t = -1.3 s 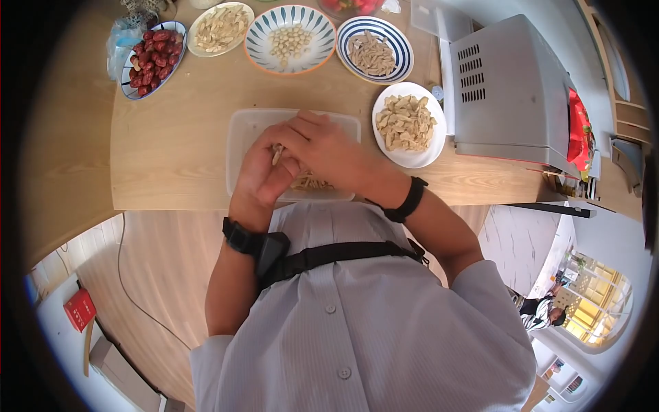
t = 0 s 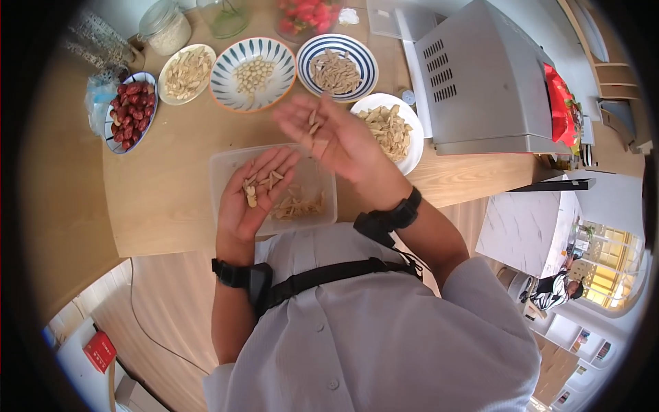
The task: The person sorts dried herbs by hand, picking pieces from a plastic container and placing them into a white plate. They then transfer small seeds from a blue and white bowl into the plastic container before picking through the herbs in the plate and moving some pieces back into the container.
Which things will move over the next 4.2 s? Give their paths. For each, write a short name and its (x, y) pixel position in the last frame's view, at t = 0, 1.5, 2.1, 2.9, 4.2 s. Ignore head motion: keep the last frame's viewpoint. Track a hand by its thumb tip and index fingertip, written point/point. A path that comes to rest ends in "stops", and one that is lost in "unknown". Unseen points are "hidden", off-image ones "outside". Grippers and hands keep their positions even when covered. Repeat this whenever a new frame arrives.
left hand: (248, 160)/(277, 149) (243, 163)/(274, 155) (249, 162)/(273, 159) (253, 158)/(273, 163) (221, 155)/(268, 158)
right hand: (327, 93)/(294, 101) (287, 173)/(277, 166) (294, 191)/(275, 175) (290, 189)/(271, 176) (278, 176)/(262, 169)

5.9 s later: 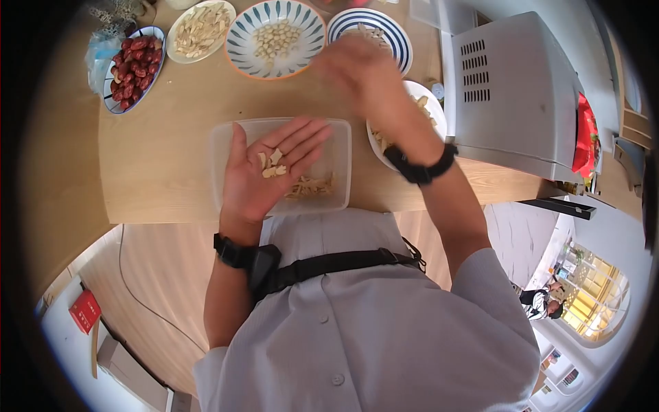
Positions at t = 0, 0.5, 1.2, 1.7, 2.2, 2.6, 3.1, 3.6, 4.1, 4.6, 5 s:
clear plastic container: (281, 166) (281, 166) (281, 166) (281, 166) (281, 166) (281, 166) (281, 166) (281, 166) (281, 166) (281, 166) (283, 128)
small handful of dried herb pieces: (272, 164) (269, 173) (270, 168) (263, 177) hidden hidden hidden hidden hidden hidden hidden
bunch of dried herb roots and slices: (310, 187) (310, 187) (310, 187) (310, 187) (310, 187) (310, 187) (310, 187) (310, 187) (310, 187) (310, 187) (294, 159)
left hand: (235, 122)/(304, 118) (234, 128)/(278, 134) (266, 131)/(299, 122) (235, 124)/(296, 118) (251, 133)/(308, 127) (268, 134)/(306, 139) (273, 128)/(327, 136) (204, 136)/(251, 117) (192, 131)/(237, 106) (162, 143)/(200, 109) (123, 191)/(130, 171)
right hand: (329, 79)/(321, 67) (283, 172)/(276, 166) (384, 50)/(383, 40) (273, 175)/(259, 163) (278, 182)/(269, 177) (299, 183)/(293, 176) (442, 122)/(446, 119) (355, 166)/(344, 149) (299, 201)/(288, 199) (340, 142)/(336, 125) (364, 124)/(354, 114)

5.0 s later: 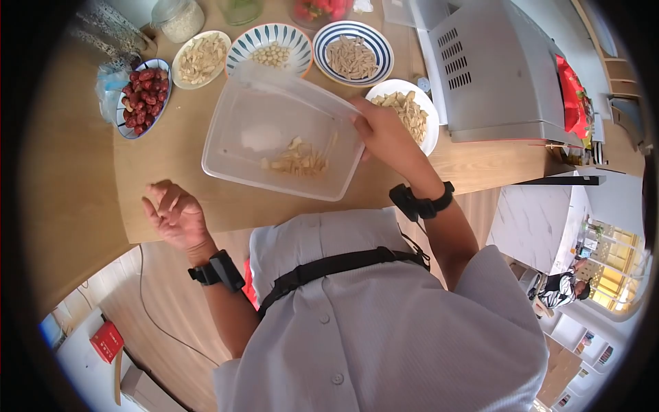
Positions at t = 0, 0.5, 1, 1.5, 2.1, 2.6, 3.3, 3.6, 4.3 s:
clear plastic container: (284, 134) (239, 100) (233, 164) (242, 175) (250, 183) (261, 183) (333, 70) (320, 149) (302, 150)
bunch of dried herb roots and slices: (298, 161) (260, 124) hidden hidden (275, 148) (281, 151) (261, 154) (215, 166) (269, 148)
left hand: (143, 199)/(150, 178) (246, 136)/(269, 120) (277, 161)/(274, 153) (289, 159)/(285, 150) (293, 143)/(290, 129) (305, 157)/(294, 133) (249, 140)/(260, 129) (200, 157)/(208, 139) (253, 130)/(275, 115)
right hand: (355, 119)/(345, 113) (331, 124)/(316, 77) (320, 147)/(303, 97) (327, 133)/(313, 106) (320, 145)/(316, 123) (328, 146)/(327, 126) (418, 100)/(417, 57) (381, 123)/(368, 107) (305, 151)/(291, 134)

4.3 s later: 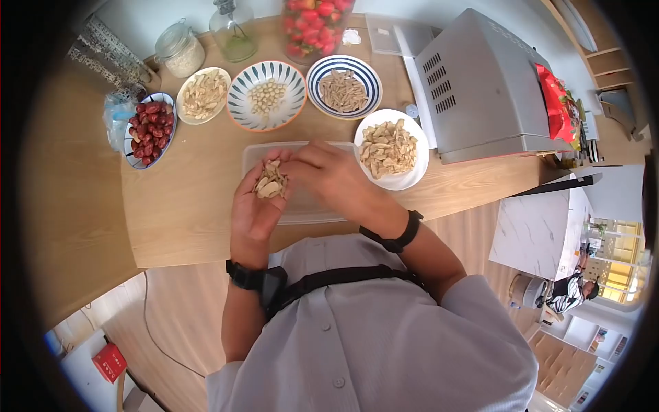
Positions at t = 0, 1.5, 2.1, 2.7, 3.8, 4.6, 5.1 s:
bunch of dried herb roots and slices: (271, 180) (279, 188) (281, 184) stops
left hand: (255, 165)/(275, 150) (269, 168)/(292, 154) (267, 167)/(291, 153) (267, 165)/(291, 150) (270, 166)/(293, 153) (266, 163)/(292, 150) (265, 163)/(290, 149)
right hand: (303, 184)/(290, 169) (297, 182)/(289, 175) (303, 175)/(292, 165) (299, 178)/(295, 165) (312, 170)/(305, 162) (355, 83)/(353, 78) (303, 181)/(295, 163)

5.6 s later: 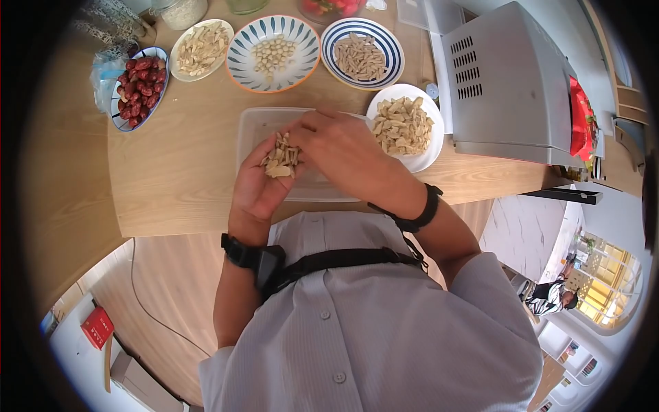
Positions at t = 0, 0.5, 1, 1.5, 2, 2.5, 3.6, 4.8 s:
bunch of dried herb roots and slices: (281, 157) (279, 158) (283, 159) (280, 156) (279, 154) (278, 162) (280, 170) (280, 160)
left hand: (270, 136)/(290, 126) (269, 136)/(290, 128) (270, 137)/(293, 128) (272, 131)/(302, 120) (269, 129)/(300, 118) (269, 134)/(296, 121) (271, 141)/(290, 132) (273, 134)/(300, 124)
right hand: (308, 153)/(297, 136) (311, 158)/(301, 148) (310, 150)/(302, 142) (370, 53)/(370, 50) (363, 67)/(363, 55) (306, 163)/(288, 146) (299, 169)/(283, 156) (362, 72)/(358, 66)

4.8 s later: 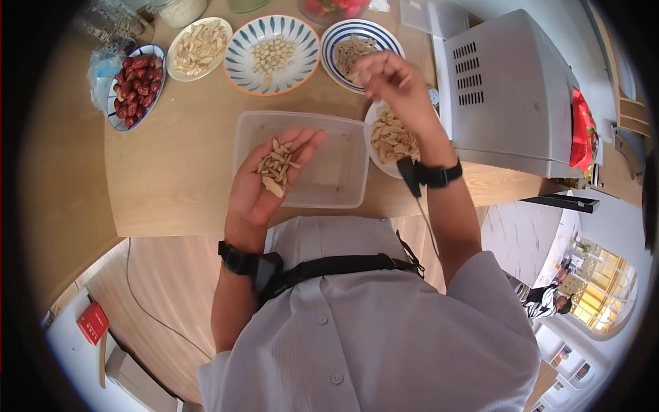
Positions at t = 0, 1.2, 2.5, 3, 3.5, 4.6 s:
left hand: (269, 140)/(297, 129) (255, 140)/(286, 125) (269, 150)/(289, 140) (268, 147)/(289, 136) (275, 143)/(299, 134) (269, 138)/(294, 129)
right hand: (363, 78)/(358, 71) (298, 172)/(287, 155) (291, 185)/(284, 169) (297, 171)/(293, 156) (314, 132)/(306, 131) (373, 47)/(368, 47)

